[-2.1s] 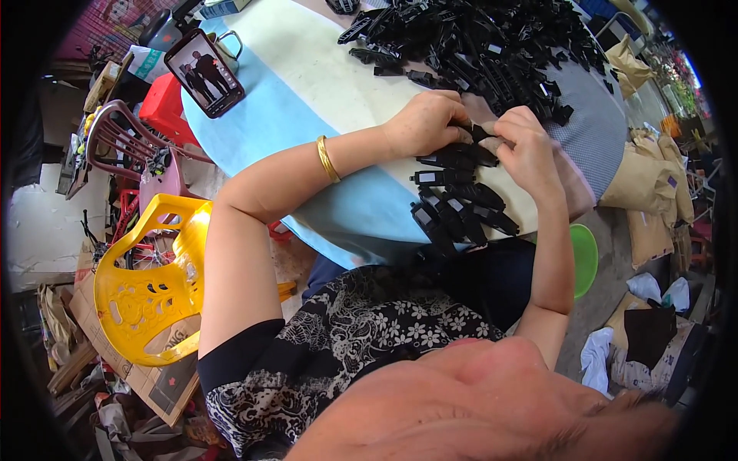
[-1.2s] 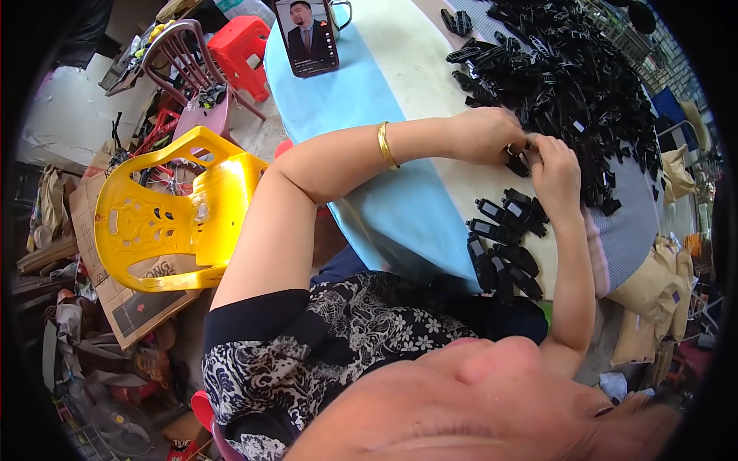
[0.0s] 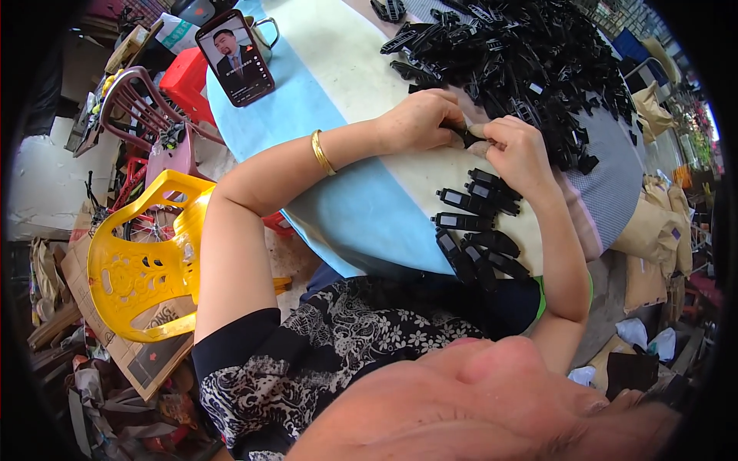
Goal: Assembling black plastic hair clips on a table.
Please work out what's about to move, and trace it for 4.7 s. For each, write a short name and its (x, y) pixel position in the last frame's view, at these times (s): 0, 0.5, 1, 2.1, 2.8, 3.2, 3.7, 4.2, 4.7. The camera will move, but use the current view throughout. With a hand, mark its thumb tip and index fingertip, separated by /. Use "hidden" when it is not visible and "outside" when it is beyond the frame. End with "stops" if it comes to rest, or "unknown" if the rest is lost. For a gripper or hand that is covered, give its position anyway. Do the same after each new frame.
black hair clip: (467, 135) (475, 194) stops
black hair clip: hidden hidden (422, 79) (456, 134) (466, 133) (444, 171) stops
black hair clip: hidden hidden hidden hidden hidden hidden (419, 64) (417, 63) (461, 134)
small black clip piece: hidden hidden hidden hidden hidden (423, 87) (431, 100) (480, 129) (497, 121)
left hand: (451, 141)/(456, 131) (419, 88)/(420, 69) (398, 77)/(414, 66) (439, 131)/(468, 120) (437, 133)/(441, 122) (420, 77)/(418, 60) (415, 79)/(410, 65) (412, 56)/(428, 55) (442, 134)/(451, 118)
right hand: (485, 140)/(481, 132) (497, 119)/(491, 107) (497, 131)/(484, 118) (489, 157)/(485, 143) (494, 142)/(483, 130) (461, 168)/(463, 156) (450, 113)/(435, 102) (494, 137)/(486, 126) (488, 131)/(488, 114)

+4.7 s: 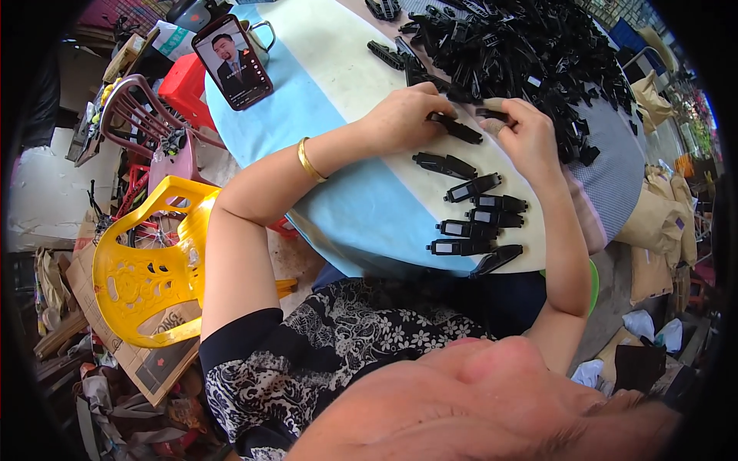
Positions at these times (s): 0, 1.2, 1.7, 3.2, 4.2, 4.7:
black hair clip: (458, 128) (464, 164) stops
black hair clip: hidden (458, 91) (472, 126) (473, 133) (480, 154) (480, 154)
black hair clip: hidden hidden hidden hidden (409, 46) (456, 114)
left hand: (439, 129)/(447, 113) (442, 99)/(452, 77) (458, 129)/(466, 120) (457, 138)/(458, 126) (400, 64)/(405, 43) (448, 120)/(459, 108)
right hand: (484, 124)/(484, 107) (596, 119)/(604, 114) (594, 132)/(600, 130) (499, 143)/(492, 136) (579, 116)/(582, 110) (485, 118)/(481, 101)

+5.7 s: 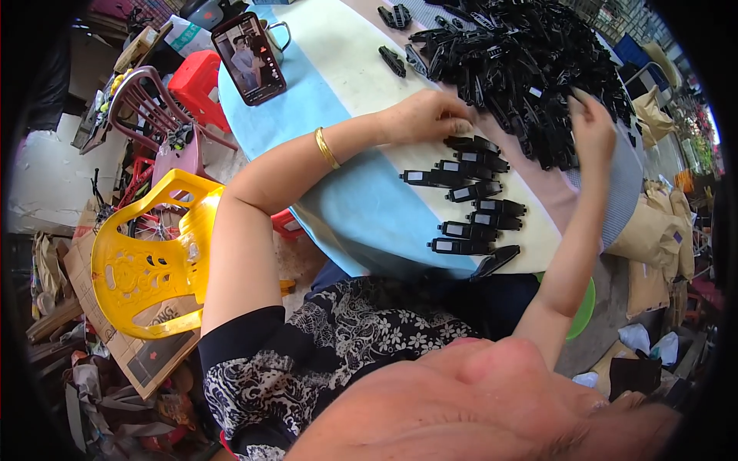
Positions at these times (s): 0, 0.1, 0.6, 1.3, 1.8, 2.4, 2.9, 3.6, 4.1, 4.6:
black hair clip: hidden (470, 101) (461, 88) (460, 114) (453, 99) (462, 124) (469, 126) (487, 165) stops
black hair clip: hidden hidden hidden hidden hidden hidden hidden hidden (427, 46) (456, 116)
small black clip piece: hidden hidden (586, 151) (492, 121) (494, 135) (502, 132) (490, 128) hidden hidden hidden
small black clip piece: hidden hidden hidden hidden hidden hidden hidden (467, 100) (464, 115) (488, 125)
left hand: (458, 131)/(465, 120) (446, 102)/(473, 94) (462, 88)/(467, 72) (452, 124)/(462, 112) (451, 122)/(434, 108) (455, 126)/(469, 114) (453, 128)/(454, 117) (454, 115)/(447, 99) (428, 63)/(425, 54) (446, 132)/(454, 113)
right hand: (570, 106)/(573, 99) (591, 126)/(595, 119) (583, 158)/(583, 148) (487, 131)/(483, 114) (493, 144)/(488, 132) (503, 138)/(498, 121) (493, 136)/(492, 124) (478, 110)/(476, 103) (475, 124)/(467, 116) (493, 120)/(485, 115)

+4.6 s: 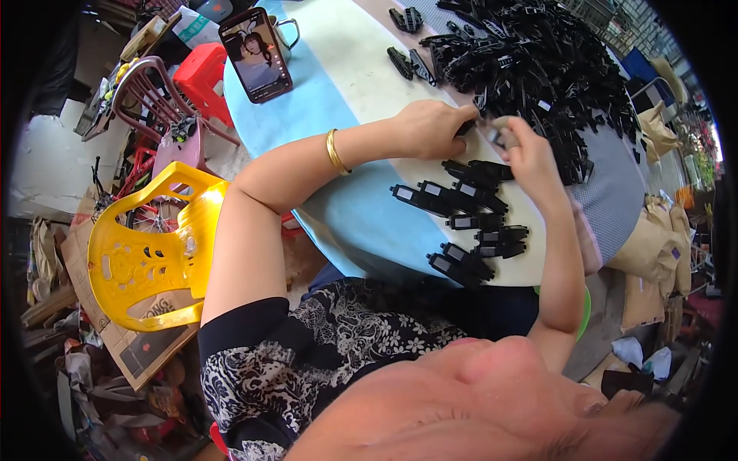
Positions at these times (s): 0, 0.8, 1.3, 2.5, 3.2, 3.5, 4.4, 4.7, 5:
black hair clip: (467, 126) (480, 141) (477, 151) (475, 167) stops
black hair clip: hidden hidden hidden (455, 108) (463, 122) (480, 133) (492, 155) (482, 157) (482, 157)
left hand: (457, 141)/(466, 122) (452, 135)/(459, 124) (462, 156)/(460, 147) (448, 101)/(442, 92) (455, 116)/(467, 105) (466, 137)/(471, 128) (467, 145)/(471, 129) (444, 92)/(434, 57) (437, 104)/(434, 84)
right hand: (504, 133)/(496, 127) (503, 153)/(503, 144) (496, 155)/(488, 143) (514, 134)/(511, 111) (511, 148)/(505, 131) (493, 142)/(494, 128) (527, 129)/(524, 117) (588, 137)/(591, 134) (577, 134)/(577, 134)

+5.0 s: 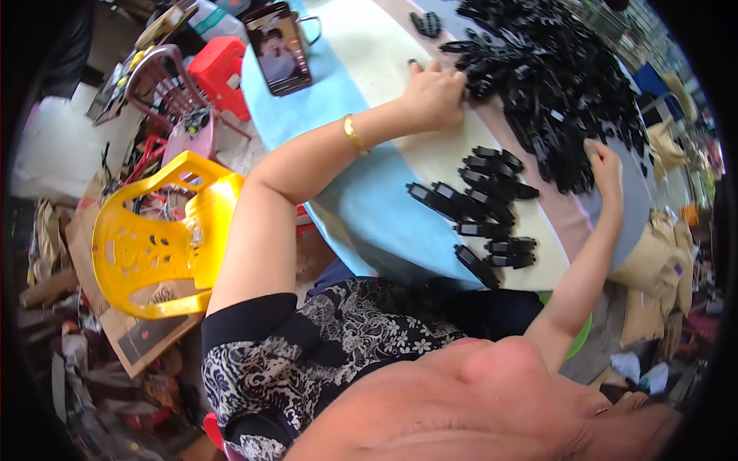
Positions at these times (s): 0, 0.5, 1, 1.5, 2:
black hair clip: hidden (457, 70) (485, 126) (483, 136) (493, 140)
small black clip piece: hidden (601, 141) (511, 135) (509, 140) (513, 143)
left hand: (451, 107)/(448, 88) (446, 83)/(444, 70) (474, 134)/(491, 112) (470, 131)/(493, 124) (475, 147)/(478, 130)
right hand: (585, 143)/(585, 142) (593, 149)/(598, 140) (513, 148)/(511, 125) (507, 153)/(503, 132) (512, 150)/(509, 133)

